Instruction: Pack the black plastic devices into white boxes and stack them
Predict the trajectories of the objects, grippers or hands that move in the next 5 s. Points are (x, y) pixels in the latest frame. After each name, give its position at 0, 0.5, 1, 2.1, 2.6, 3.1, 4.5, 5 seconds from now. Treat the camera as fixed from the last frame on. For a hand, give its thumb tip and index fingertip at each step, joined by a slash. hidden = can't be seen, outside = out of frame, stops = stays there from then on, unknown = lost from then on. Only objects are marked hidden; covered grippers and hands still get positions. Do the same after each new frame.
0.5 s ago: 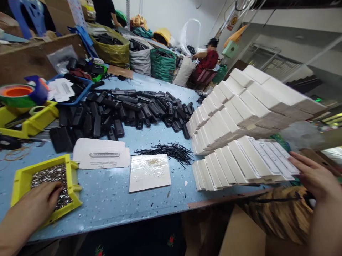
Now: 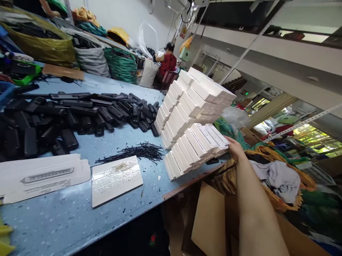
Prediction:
black plastic device: hidden hidden (106, 138) (105, 177) (95, 183) (91, 206) (110, 173) (119, 172)
right hand: (222, 136)/(222, 136) (129, 149)/(131, 143) (116, 141)/(116, 140) (127, 162)/(123, 168) (119, 169)/(117, 172) (109, 185)/(116, 185) (131, 159)/(126, 163) (124, 168)/(124, 171)

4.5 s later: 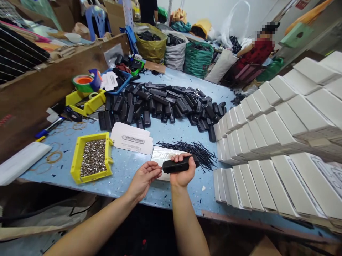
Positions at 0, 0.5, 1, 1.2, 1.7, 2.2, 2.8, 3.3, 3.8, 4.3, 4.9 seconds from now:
white cardboard box: (131, 138) (131, 138) (135, 138) (138, 170) (150, 178) (144, 187) (143, 192) (136, 178) (149, 169) (137, 172) (141, 162)
black plastic device: (179, 166) (187, 169) (175, 168) (177, 172) (177, 172) (177, 172) (177, 172) (177, 168) (172, 171) (137, 172) (138, 172)
left hand: (161, 169)/(157, 165) (153, 167)/(152, 155) (129, 146)/(134, 145) (142, 170)/(147, 171) (146, 192)/(154, 179) (156, 187)/(152, 166) (158, 186)/(152, 153) (131, 164)/(131, 154) (147, 175)/(142, 163) (145, 178)/(138, 163) (144, 170)/(140, 157)
right hand: (191, 158)/(184, 158) (183, 163)/(179, 164) (174, 158)/(183, 151) (163, 168)/(165, 154) (163, 177)/(157, 170) (169, 168)/(164, 161) (156, 174)/(151, 166) (176, 175)/(169, 170) (155, 179)/(161, 162) (199, 141)/(197, 141) (169, 159)/(167, 157)

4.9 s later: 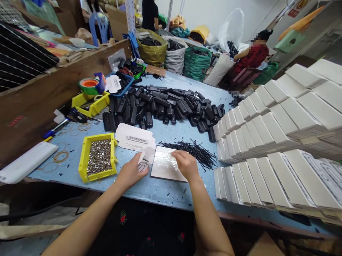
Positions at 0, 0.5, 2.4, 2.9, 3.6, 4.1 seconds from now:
black plastic device: hidden hidden hidden (180, 128) (178, 159) (176, 166)
left hand: (148, 168)/(144, 156) (150, 175)/(147, 157) (107, 155)/(107, 154) (140, 166)/(141, 167) (162, 165)/(158, 161) (139, 155)/(144, 143)
right hand: (172, 158)/(170, 155) (157, 165)/(158, 164) unknown

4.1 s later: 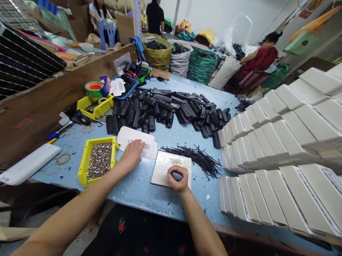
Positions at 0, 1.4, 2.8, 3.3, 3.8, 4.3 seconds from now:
white cardboard box: (137, 142) (148, 195) (155, 170) (138, 181) (151, 176) (154, 175)
black plastic device: (177, 176) (185, 174) (177, 175) (137, 182) (151, 178) hidden
left hand: (140, 161)/(146, 149) (153, 213)/(158, 182) (142, 165)/(149, 165) (143, 189)/(137, 170) (154, 186)/(152, 163) (153, 184)/(153, 173)
right hand: (176, 171)/(177, 172) (154, 194)/(157, 191) (171, 178)/(184, 168) (173, 148)/(169, 146) (178, 158)/(177, 153) (160, 174)/(161, 170)

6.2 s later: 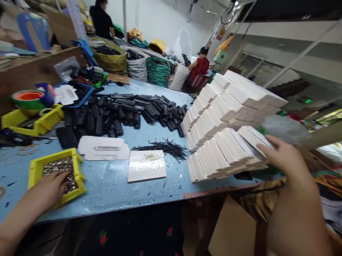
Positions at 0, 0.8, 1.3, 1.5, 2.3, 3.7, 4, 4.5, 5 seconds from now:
white cardboard box: (104, 148) (104, 148) (104, 148) (104, 148) (105, 148) (117, 192) (117, 187) (117, 176) (119, 167)
black plastic device: hidden (146, 128) (150, 157) (150, 158) (151, 164) (147, 161) (149, 162) (145, 161) (142, 155)
left hand: (66, 177)/(66, 174) (107, 175)/(107, 178) (137, 162)/(133, 163) (138, 164)/(131, 165) (104, 156)/(111, 147) (133, 191)/(127, 163) (114, 172)/(111, 164) (113, 171)/(119, 170) (123, 186)/(109, 167)

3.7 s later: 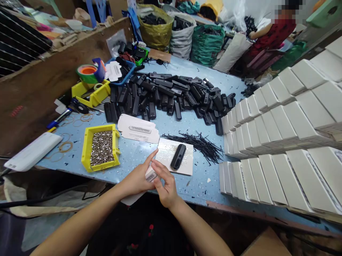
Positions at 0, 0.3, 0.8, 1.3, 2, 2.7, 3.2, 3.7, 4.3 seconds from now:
white cardboard box: (144, 180) (145, 172) (146, 161) (150, 158) (152, 159) (155, 163) (151, 174) outside hidden
black plastic device: (178, 156) (179, 157) (179, 163) (180, 158) (153, 159) hidden hidden hidden hidden
left hand: (159, 183)/(157, 152) (144, 158)/(142, 147) (143, 156)/(149, 155) (150, 176)/(141, 152) (156, 169)/(152, 151) (159, 170)/(154, 148) (157, 164)/(150, 144) (106, 149)/(108, 145) (111, 153)/(112, 151)
right hand: (156, 177)/(151, 164) (181, 164)/(174, 159) (179, 164)/(186, 155) (161, 173)/(170, 152) (178, 154)/(175, 153) (157, 163)/(153, 154) (147, 187)/(161, 157) outside (174, 114)/(179, 112)

